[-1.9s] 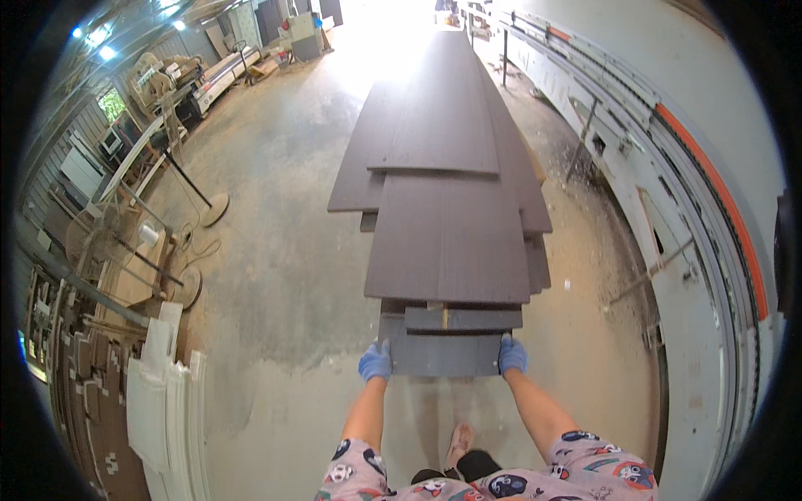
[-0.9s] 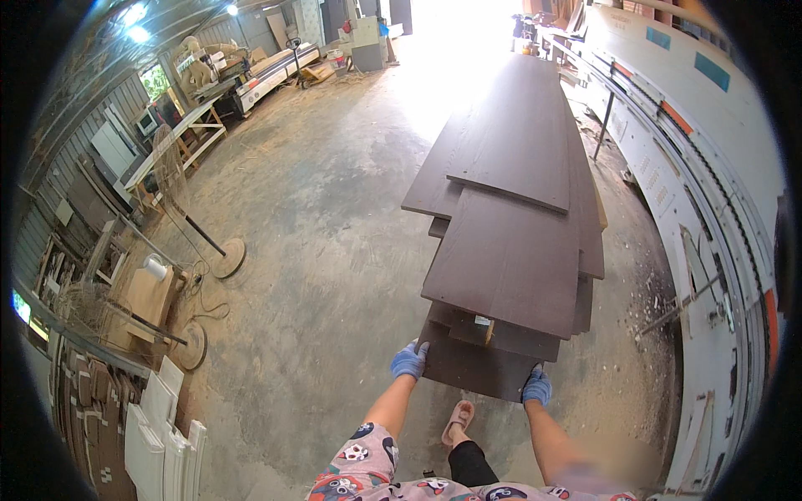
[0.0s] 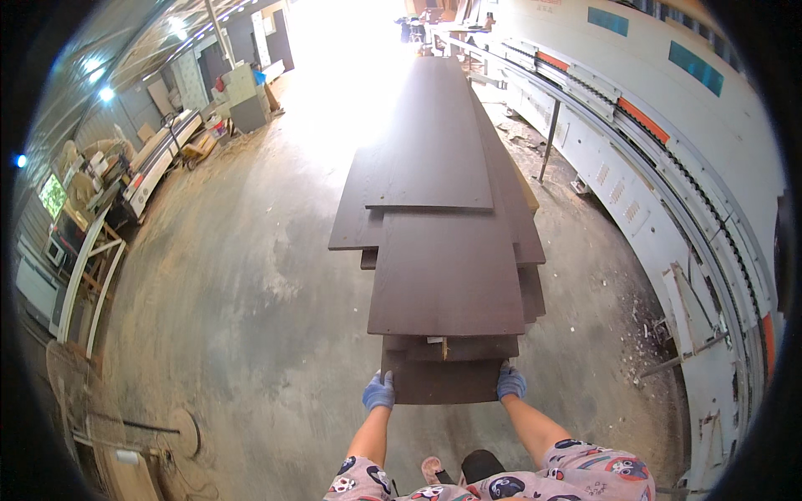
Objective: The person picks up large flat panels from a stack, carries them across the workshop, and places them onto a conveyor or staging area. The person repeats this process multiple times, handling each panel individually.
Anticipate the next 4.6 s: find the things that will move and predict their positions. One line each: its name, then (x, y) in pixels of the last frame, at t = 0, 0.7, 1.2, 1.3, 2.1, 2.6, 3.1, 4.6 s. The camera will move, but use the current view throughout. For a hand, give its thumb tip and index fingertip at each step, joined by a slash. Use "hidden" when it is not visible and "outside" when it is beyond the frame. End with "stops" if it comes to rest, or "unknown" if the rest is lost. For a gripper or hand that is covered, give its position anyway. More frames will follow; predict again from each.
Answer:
cart stacked with dark brown panels: (441, 257) (409, 162) (408, 130) (408, 125) (413, 103) (461, 143) stops
long dark brown panel: (432, 132) (408, 83) (401, 65) (400, 63) (406, 58) (455, 87) stops
long dark brown panel: (445, 257) (420, 192) (427, 163) (428, 159) (450, 142) (440, 129) stops
wide dark brown panel: (355, 200) (352, 129) (360, 103) (361, 98) (378, 75) (414, 98) stops
left hand: (392, 373)/(381, 372) (366, 236)/(360, 241) (370, 183)/(364, 189) (371, 179)/(364, 184) (289, 191)/(287, 200) (304, 132)/(304, 135) (306, 132)/(305, 138) (350, 72)/(350, 73)
right hand: (505, 363)/(506, 374) (457, 233)/(458, 247) (446, 187)/(450, 199) (446, 181)/(450, 193) (446, 146)/(450, 154) (389, 69)/(397, 67) (384, 71)/(394, 69) (404, 50)/(410, 49)

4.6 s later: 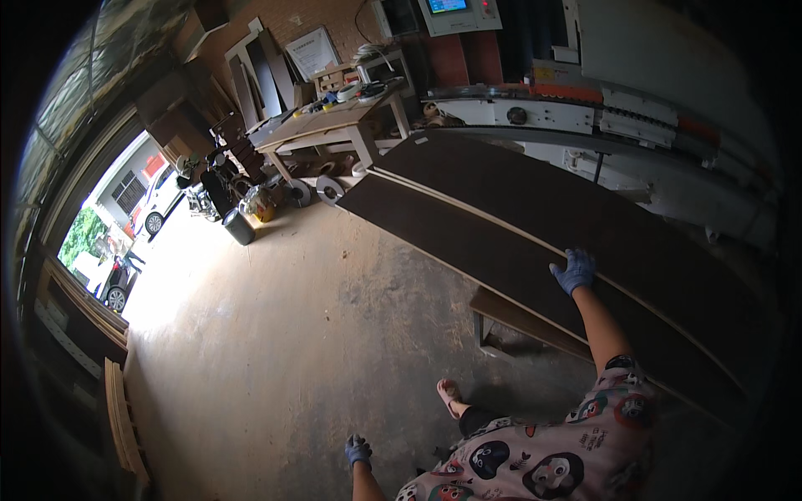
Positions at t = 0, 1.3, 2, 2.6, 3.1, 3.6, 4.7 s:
black roller support rail: (601, 145) (601, 145) (601, 145) (499, 111) (504, 99) (498, 90) (501, 93)
left hand: (357, 434)/(358, 434) (294, 256)/(295, 258) (326, 204)/(328, 207) (360, 159)/(364, 163) (408, 94)/(410, 89) (437, 19)/(437, 12) (417, 132)/(427, 136)
right hand: (553, 265)/(570, 249) (399, 170)/(421, 161) (391, 148)/(406, 140) (414, 135)/(419, 134) (416, 116)/(421, 119) stops

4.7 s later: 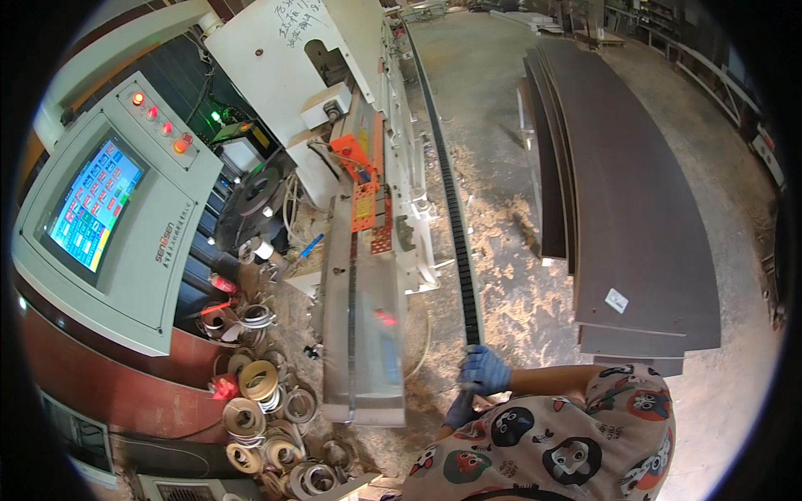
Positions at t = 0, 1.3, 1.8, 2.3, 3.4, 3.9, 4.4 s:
long dark brown panel: (627, 200) (633, 221) (599, 346) (583, 471) (535, 467) outside (440, 479)
black roller support rail: (449, 188) (444, 108) stops
left hand: (480, 402)/(472, 386) (588, 329)/(574, 325) (554, 490)/(549, 476) outside outside outside outside
right hand: (468, 385)/(464, 380) (685, 315)/(676, 316) (621, 442)/(604, 442) (608, 447)/(594, 446) (570, 426)/(555, 432) (497, 443)/(488, 446) (483, 351)/(499, 330)

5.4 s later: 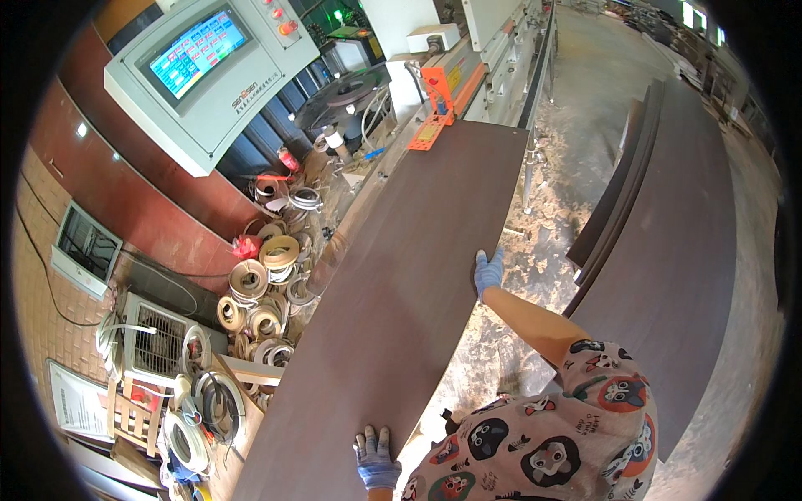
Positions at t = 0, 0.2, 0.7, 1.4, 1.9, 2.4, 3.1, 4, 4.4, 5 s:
long dark brown panel: (382, 313) (383, 312) (407, 294) (546, 70) stops
long dark brown panel: (677, 244) (677, 244) (673, 266) (674, 257) (664, 246) (666, 302) (662, 298) (642, 313) (587, 381) (536, 424)
left hand: (397, 458)/(386, 429) (407, 440)/(394, 408) (435, 392)/(425, 361) (541, 326)/(530, 313) (524, 308)/(522, 313) (529, 394)/(530, 393) (521, 448)/(523, 444) outside/(569, 492) outside outside
right hand: (480, 250)/(501, 247) (484, 229)/(505, 227) (595, 340)/(606, 325) (637, 392)/(655, 385) (648, 378)/(665, 371) (647, 438)/(664, 428) (640, 446)/(644, 440) (625, 445)/(613, 437) (617, 459)/(603, 448) outside

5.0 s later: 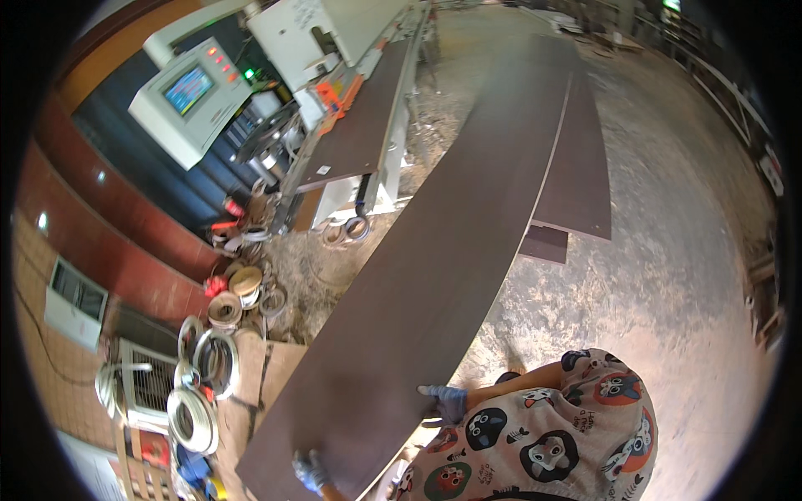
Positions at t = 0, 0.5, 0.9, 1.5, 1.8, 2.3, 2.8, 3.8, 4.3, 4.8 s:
long dark brown panel: (432, 263) (445, 240) (461, 237) (429, 257) (377, 278) (327, 275) (306, 290) (308, 247) (313, 227) (317, 211)
left hand: (313, 456)/(296, 455) (362, 308)/(343, 299) (397, 228)/(386, 236) (339, 288)/(335, 304) (289, 339)/(288, 352) (250, 396)/(254, 409) (344, 414)/(332, 401) (350, 394)/(330, 370) (352, 359)/(332, 338) (353, 337)/(336, 316)
right hand: (421, 379)/(416, 383) (519, 224)/(510, 227) (533, 195)/(524, 199) (516, 201)/(501, 209) (467, 230)/(458, 239) (388, 272)/(382, 281) (362, 284)/(360, 291) (359, 219)/(382, 209) stops

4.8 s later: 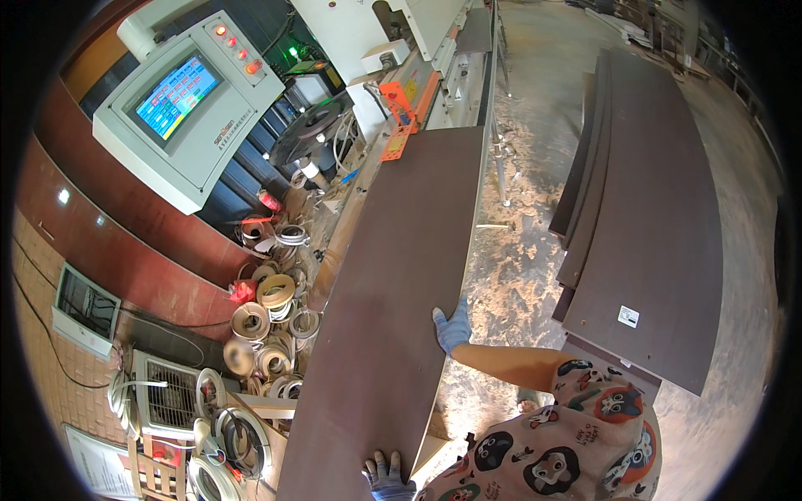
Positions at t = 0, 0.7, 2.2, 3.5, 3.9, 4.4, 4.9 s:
long dark brown panel: (382, 319) (387, 345) (409, 353) stops
wide dark brown panel: (654, 213) (654, 213) (663, 269) (635, 326) (627, 311) (628, 351) (550, 450)
left hand: (416, 472)/(398, 449) (437, 416)/(418, 388) (532, 470)/(528, 458) (572, 485)/(574, 476) (577, 490)/(578, 480) outside outside
right hand: (436, 310)/(466, 293) (521, 359)/(523, 347) (654, 410)/(643, 408) (652, 410)/(639, 411) (664, 369)/(647, 373) (673, 397)/(656, 402) (668, 402)/(647, 402)

